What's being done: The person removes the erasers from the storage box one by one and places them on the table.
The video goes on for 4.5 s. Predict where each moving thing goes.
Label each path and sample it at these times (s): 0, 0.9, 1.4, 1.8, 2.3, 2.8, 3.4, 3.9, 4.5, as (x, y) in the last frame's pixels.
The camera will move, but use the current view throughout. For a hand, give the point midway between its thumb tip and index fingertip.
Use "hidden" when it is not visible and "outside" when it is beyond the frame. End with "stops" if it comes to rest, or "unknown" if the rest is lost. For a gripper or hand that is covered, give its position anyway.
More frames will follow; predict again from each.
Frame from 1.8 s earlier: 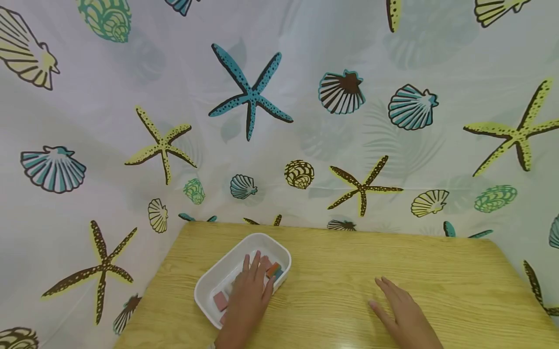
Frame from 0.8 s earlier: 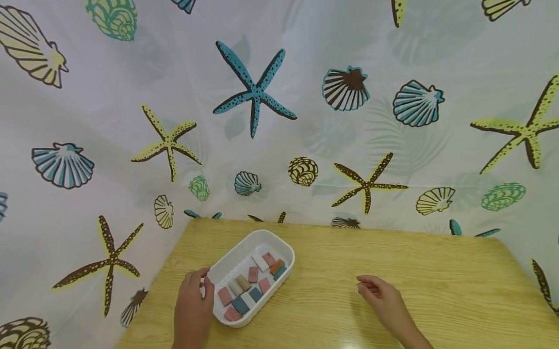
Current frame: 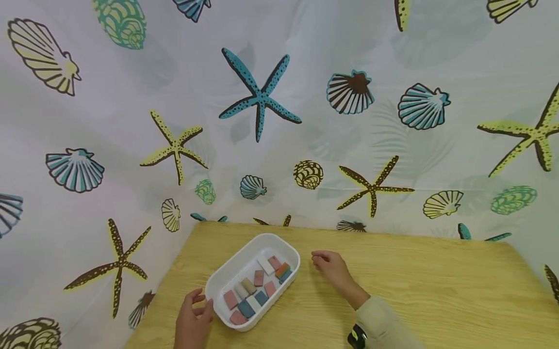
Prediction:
white plastic storage box: (252, 281) (252, 281) (262, 283) (275, 284) (294, 290) (317, 295) (333, 295) (341, 290) (343, 284)
left hand: (212, 287) (214, 283) (221, 278) (233, 273) (251, 267) (274, 263) (291, 258) (298, 254) (300, 250)
right hand: (313, 250) (295, 246) (306, 252) (320, 262) (341, 277) (366, 292) (385, 299) (391, 292) (392, 287)

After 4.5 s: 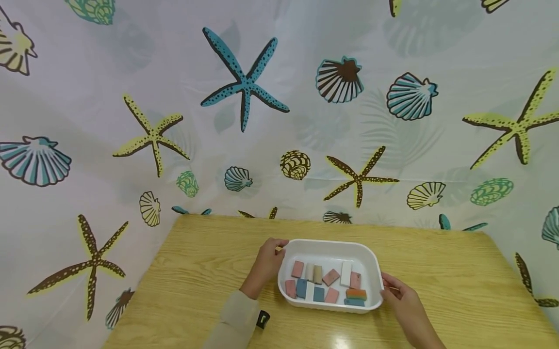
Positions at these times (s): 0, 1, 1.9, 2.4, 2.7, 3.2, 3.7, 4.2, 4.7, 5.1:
left hand: (288, 243) (287, 243) (282, 265) stops
right hand: (377, 276) (378, 276) (378, 277) (378, 276) (377, 273) (350, 268) (350, 279) (351, 275) stops

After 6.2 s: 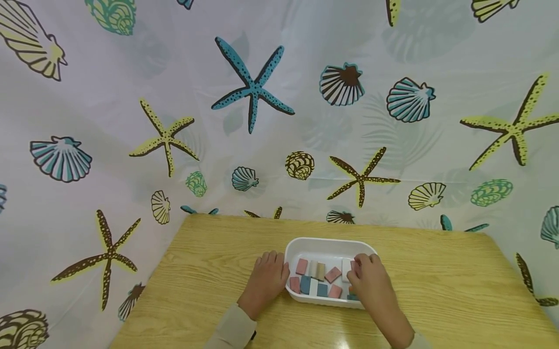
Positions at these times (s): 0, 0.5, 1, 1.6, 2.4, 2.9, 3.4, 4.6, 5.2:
pink eraser: (357, 269) (361, 278) (369, 307) (377, 332) (372, 338) (369, 341) (366, 338) (364, 332) (364, 333)
right hand: (351, 261) (356, 271) (361, 294) (368, 318) unknown

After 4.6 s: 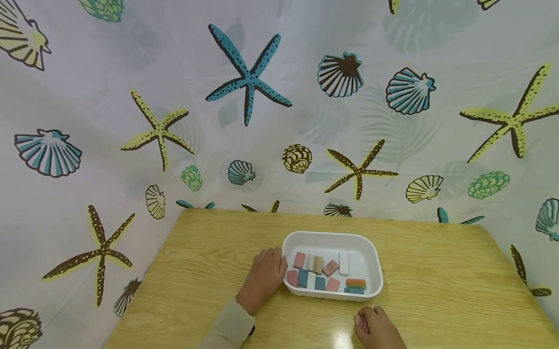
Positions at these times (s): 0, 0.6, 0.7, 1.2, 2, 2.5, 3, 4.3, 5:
long white eraser: (344, 264) (344, 264) (344, 264) (344, 264) (342, 259) (340, 258) (338, 254) (338, 296) (345, 320)
right hand: (354, 313) (353, 312) (350, 312) (341, 274) (342, 257) (341, 257) (337, 251) (337, 284) (344, 310)

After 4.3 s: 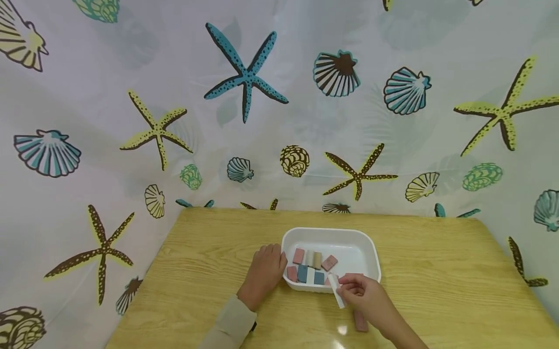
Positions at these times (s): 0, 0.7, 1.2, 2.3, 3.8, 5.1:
long white eraser: (336, 291) (344, 314) (352, 327) (354, 333) stops
left hand: (283, 252) (284, 251) (287, 263) stops
right hand: (336, 279) (343, 304) (350, 320) (353, 288) (339, 263) (329, 260)

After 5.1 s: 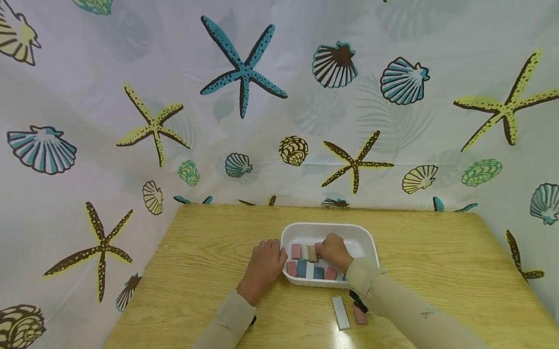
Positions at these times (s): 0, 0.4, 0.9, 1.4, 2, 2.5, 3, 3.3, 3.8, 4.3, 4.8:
pink eraser: (320, 250) (319, 250) (320, 249) (328, 249) (329, 290) (327, 312) (320, 311) stops
right hand: (323, 246) (322, 248) (320, 244) (327, 245) (329, 281) (327, 303) (320, 301) (320, 303) (319, 299) (323, 271) (335, 242)

